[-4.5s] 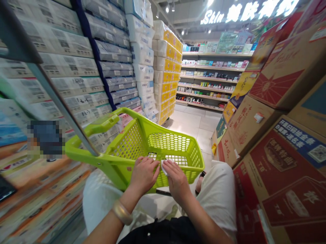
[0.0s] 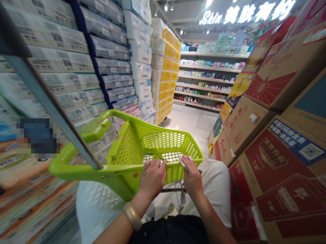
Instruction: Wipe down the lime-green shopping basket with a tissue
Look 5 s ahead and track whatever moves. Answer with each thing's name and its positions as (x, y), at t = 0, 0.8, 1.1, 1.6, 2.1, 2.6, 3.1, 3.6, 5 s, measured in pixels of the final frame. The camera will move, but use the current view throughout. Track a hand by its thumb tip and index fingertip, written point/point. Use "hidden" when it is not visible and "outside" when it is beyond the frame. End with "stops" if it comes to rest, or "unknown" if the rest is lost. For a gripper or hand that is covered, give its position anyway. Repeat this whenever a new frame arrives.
white tissue: (182, 161) (188, 159) (176, 162) (180, 161) (189, 160) (194, 159) (193, 160) (186, 161) (176, 163)
left hand: (164, 168)/(166, 162) (163, 169)/(165, 161) (171, 168)/(174, 156) (170, 173)/(174, 161) stops
right hand: (183, 168)/(177, 158) (189, 166)/(183, 157) (180, 170)/(173, 161) (187, 169)/(180, 160) (192, 167)/(186, 158) (196, 166)/(191, 157) (193, 166)/(188, 157) (188, 168)/(182, 159) (183, 170)/(176, 161)

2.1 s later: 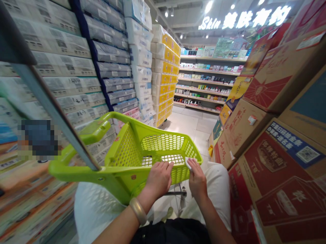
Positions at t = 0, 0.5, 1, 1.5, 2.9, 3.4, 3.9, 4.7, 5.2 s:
white tissue: (188, 163) (193, 162) (192, 162) (185, 164) (175, 165) (182, 164) (190, 161) (190, 162) (188, 163)
right hand: (191, 170)/(185, 160) (195, 169)/(190, 159) (192, 169)/(187, 159) (187, 170)/(181, 161) (182, 172)/(175, 163) (187, 170)/(180, 162) (191, 169)/(185, 160) stops

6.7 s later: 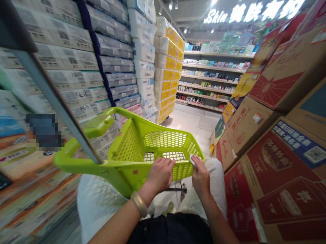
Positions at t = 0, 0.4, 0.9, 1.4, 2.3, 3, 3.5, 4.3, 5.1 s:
lime-green shopping basket cart: (144, 147) (144, 147) (147, 145) (150, 142) (153, 144) (160, 142) (162, 140) stops
white tissue: (192, 159) (193, 160) (188, 161) (183, 163) (197, 176) (194, 176) (180, 172) (171, 167) (167, 168)
left hand: (171, 173)/(175, 162) (171, 174)/(176, 163) (174, 172)/(179, 163) (168, 165)/(168, 161) (167, 165)/(161, 168) (166, 155)/(164, 158) (165, 160)/(167, 152) (163, 171)/(165, 167) (163, 175)/(168, 163)
right hand: (193, 166)/(187, 157) (193, 167)/(187, 158) (191, 167)/(185, 158) (189, 169)/(182, 161) (201, 184)/(195, 176) (197, 185)/(191, 176) (185, 180)/(178, 172) (179, 175)/(170, 167) (174, 177)/(165, 170)

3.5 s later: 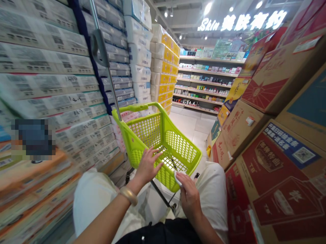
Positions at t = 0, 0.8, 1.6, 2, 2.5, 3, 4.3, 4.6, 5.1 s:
white tissue: (178, 176) (168, 172) (164, 173) (164, 175) (171, 173) (182, 168) (184, 169) (166, 177) (173, 172)
left hand: (162, 164)/(164, 156) (161, 175)/(162, 172) (161, 180)/(166, 167) (164, 183)/(168, 169) (161, 182)/(166, 168) stops
right hand: (183, 185)/(175, 176) (176, 179)/(168, 171) (171, 182)/(163, 175) (172, 183)/(163, 175) (177, 180)/(169, 172) (184, 177)/(177, 169) (186, 178)/(179, 170) (175, 184)/(166, 178) (179, 181)/(171, 173)

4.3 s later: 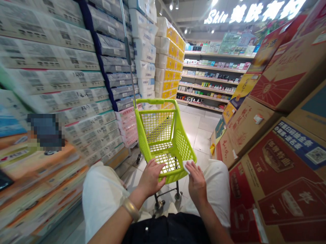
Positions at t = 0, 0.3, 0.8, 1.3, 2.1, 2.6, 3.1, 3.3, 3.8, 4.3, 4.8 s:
white tissue: (187, 165) (169, 173) (176, 168) (185, 164) (178, 167) (185, 165) (188, 164) (165, 174) (169, 173) (179, 167) (189, 164)
right hand: (189, 174)/(182, 166) (178, 180)/(169, 173) (182, 177)/(174, 169) (186, 173)/(179, 165) (182, 176)/(175, 167) (187, 174)/(180, 166) (189, 174)/(183, 164) (176, 181)/(167, 174) (178, 180)/(169, 172) (183, 176)/(176, 168) (190, 174)/(183, 164)

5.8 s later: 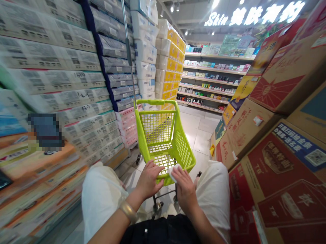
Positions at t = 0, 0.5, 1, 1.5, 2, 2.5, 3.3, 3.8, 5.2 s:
white tissue: (173, 171) (168, 175) (174, 172) (186, 167) (192, 166) (183, 169) (168, 176) (173, 173) (195, 171)
left hand: (162, 179)/(166, 170) (162, 179)/(166, 171) (162, 179)/(162, 181) (162, 179)/(161, 181) (162, 179)/(161, 181) (162, 179)/(161, 181) (163, 179)/(161, 181) (162, 180)/(161, 182) (168, 186)/(162, 191)
right hand: (180, 180)/(173, 172) (178, 182)/(170, 175) (181, 180)/(172, 172) (188, 177)/(181, 168) (194, 176)/(188, 167) (187, 179)/(180, 171) (177, 184)/(167, 175) (181, 182)/(172, 172) (198, 180)/(191, 170)

